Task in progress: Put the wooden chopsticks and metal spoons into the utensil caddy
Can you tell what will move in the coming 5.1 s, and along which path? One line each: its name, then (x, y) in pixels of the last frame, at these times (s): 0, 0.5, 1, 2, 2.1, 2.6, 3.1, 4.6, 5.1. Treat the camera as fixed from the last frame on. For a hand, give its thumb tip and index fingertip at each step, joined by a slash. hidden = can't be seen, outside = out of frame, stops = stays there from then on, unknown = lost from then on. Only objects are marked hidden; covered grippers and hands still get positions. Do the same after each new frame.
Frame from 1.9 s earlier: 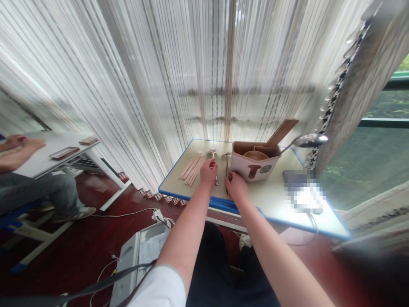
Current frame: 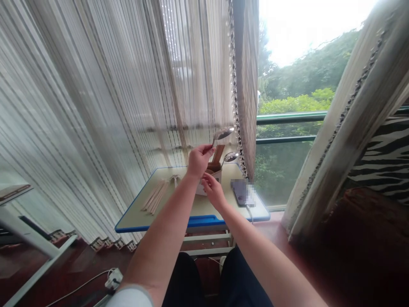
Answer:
metal slotted spoon: (214, 143) (224, 138) (227, 138) (224, 160) stops
metal slotted spoon: (176, 182) (176, 182) (176, 182) (176, 182) (176, 182) (176, 182) (176, 182) (178, 188) (172, 189)
left hand: (215, 149)/(214, 146) (225, 142)/(224, 141) (228, 141)/(228, 139) (224, 161)/(224, 159) (224, 163)/(224, 161) (225, 166)/(226, 164) (211, 163)/(210, 157) (172, 188)/(171, 185) (174, 188)/(174, 188)
right hand: (203, 180)/(202, 173) (214, 168)/(212, 164) (218, 167)/(217, 163) (223, 175)/(223, 172) (223, 176)/(223, 174) (223, 176)/(223, 174) (219, 181)/(219, 178) (183, 198)/(181, 195) (182, 197)/(179, 197)

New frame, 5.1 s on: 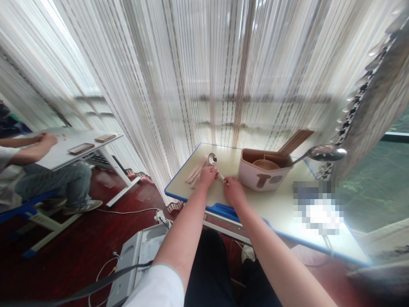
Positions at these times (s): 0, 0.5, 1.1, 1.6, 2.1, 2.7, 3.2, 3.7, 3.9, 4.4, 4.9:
metal slotted spoon: (217, 170) (215, 164) (215, 162) (234, 156) (297, 133) (318, 132) (311, 146) (302, 157) stops
left hand: (219, 169)/(219, 170) (219, 166)/(219, 165) (219, 164)/(217, 162) (238, 160)/(235, 154) (308, 144)/(300, 135) (326, 139)/(325, 133) (311, 151)/(315, 147) (298, 163)/(302, 158) (299, 164)/(301, 159) (306, 163)/(306, 159) (299, 164)/(301, 161)
right hand: (228, 183)/(224, 181) (227, 183)/(223, 179) (226, 179)/(224, 177) (236, 179)/(234, 174) (284, 167)/(281, 159) (298, 158)/(294, 153) (303, 169)/(298, 163) (303, 170)/(301, 164) (302, 170)/(300, 165) (308, 171)/(305, 167) (302, 174)/(301, 170)

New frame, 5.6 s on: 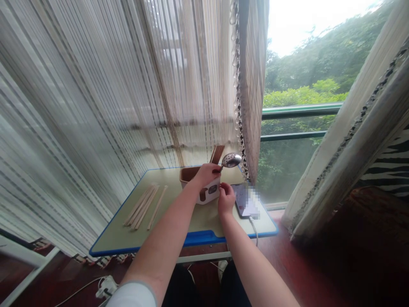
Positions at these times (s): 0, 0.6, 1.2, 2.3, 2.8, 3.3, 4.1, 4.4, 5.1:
light wooden chopstick: (157, 206) (157, 206) (157, 206) (163, 200) (152, 202) (155, 183) (179, 157) (180, 164) (180, 167)
left hand: (220, 174)/(223, 173) (206, 173)/(206, 165) (140, 203)/(140, 197) (146, 202)/(147, 197) (148, 199)/(150, 198) (153, 181)/(154, 179) (179, 153)/(178, 153) (180, 159)/(178, 159) (182, 167)/(180, 168)
right hand: (222, 188)/(222, 184) (218, 192)/(218, 187) (163, 209)/(157, 203) (166, 211)/(168, 214) (162, 212)/(161, 214) (163, 198)/(161, 197) (186, 168)/(186, 171) (186, 171)/(185, 172) (188, 172)/(187, 173)

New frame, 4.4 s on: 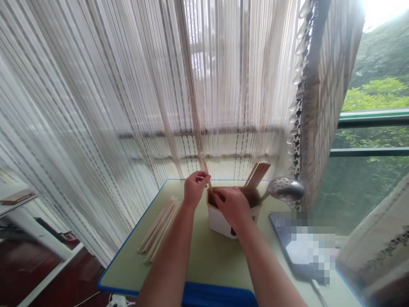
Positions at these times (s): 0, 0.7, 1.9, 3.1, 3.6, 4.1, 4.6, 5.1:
light wooden chopstick: (208, 181) (208, 184) (210, 192) (210, 185) stops
light wooden chopstick: hidden hidden hidden hidden (162, 236) (176, 225) (177, 223) (196, 198)
left hand: (210, 176)/(207, 175) (211, 186)/(208, 186) (208, 182)/(206, 176) (163, 208)/(162, 202) (138, 245)/(139, 237) (141, 245)/(144, 238) (178, 221)/(178, 217) (196, 193)/(197, 188)
right hand: (218, 193)/(214, 193) (219, 195)/(217, 195) (221, 194)/(219, 196) (197, 211)/(193, 206) (162, 255)/(159, 250) (181, 247)/(182, 242) (190, 254)/(188, 249) (211, 225)/(211, 213)

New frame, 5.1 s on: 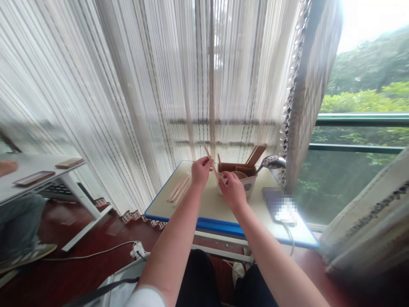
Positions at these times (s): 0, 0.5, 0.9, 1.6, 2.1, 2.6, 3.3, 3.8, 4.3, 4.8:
light wooden chopstick: (212, 165) (214, 149) (215, 154) (220, 161) stops
left hand: (213, 160)/(213, 159) (215, 145)/(214, 144) (216, 151)/(214, 151) (221, 164)/(220, 163) (221, 163)/(220, 162) (221, 165)/(219, 164) (220, 167)/(219, 167) (220, 167)/(217, 168) (181, 193)/(179, 190) (179, 200)/(178, 198)
right hand: (222, 180)/(221, 174) (226, 165)/(221, 166) (227, 165)/(225, 169) (228, 165)/(226, 166) (225, 161)/(222, 161) (223, 161)/(221, 163) (223, 162)/(221, 164) (225, 162)/(222, 161) (201, 179)/(196, 176) (195, 197)/(191, 193)

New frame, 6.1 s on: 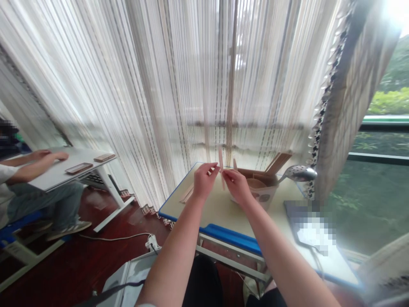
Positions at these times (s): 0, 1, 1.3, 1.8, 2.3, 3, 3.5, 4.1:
light wooden chopstick: (222, 169) (237, 160) (237, 163) (240, 168) stops
left hand: (220, 169)/(220, 167) (237, 155)/(235, 156) (237, 161)/(235, 160) (238, 167)/(237, 167) (241, 166)/(239, 166) stops
right hand: (226, 175)/(221, 175) (242, 168)/(241, 172) (244, 166)/(243, 169) (242, 160)/(238, 160) stops

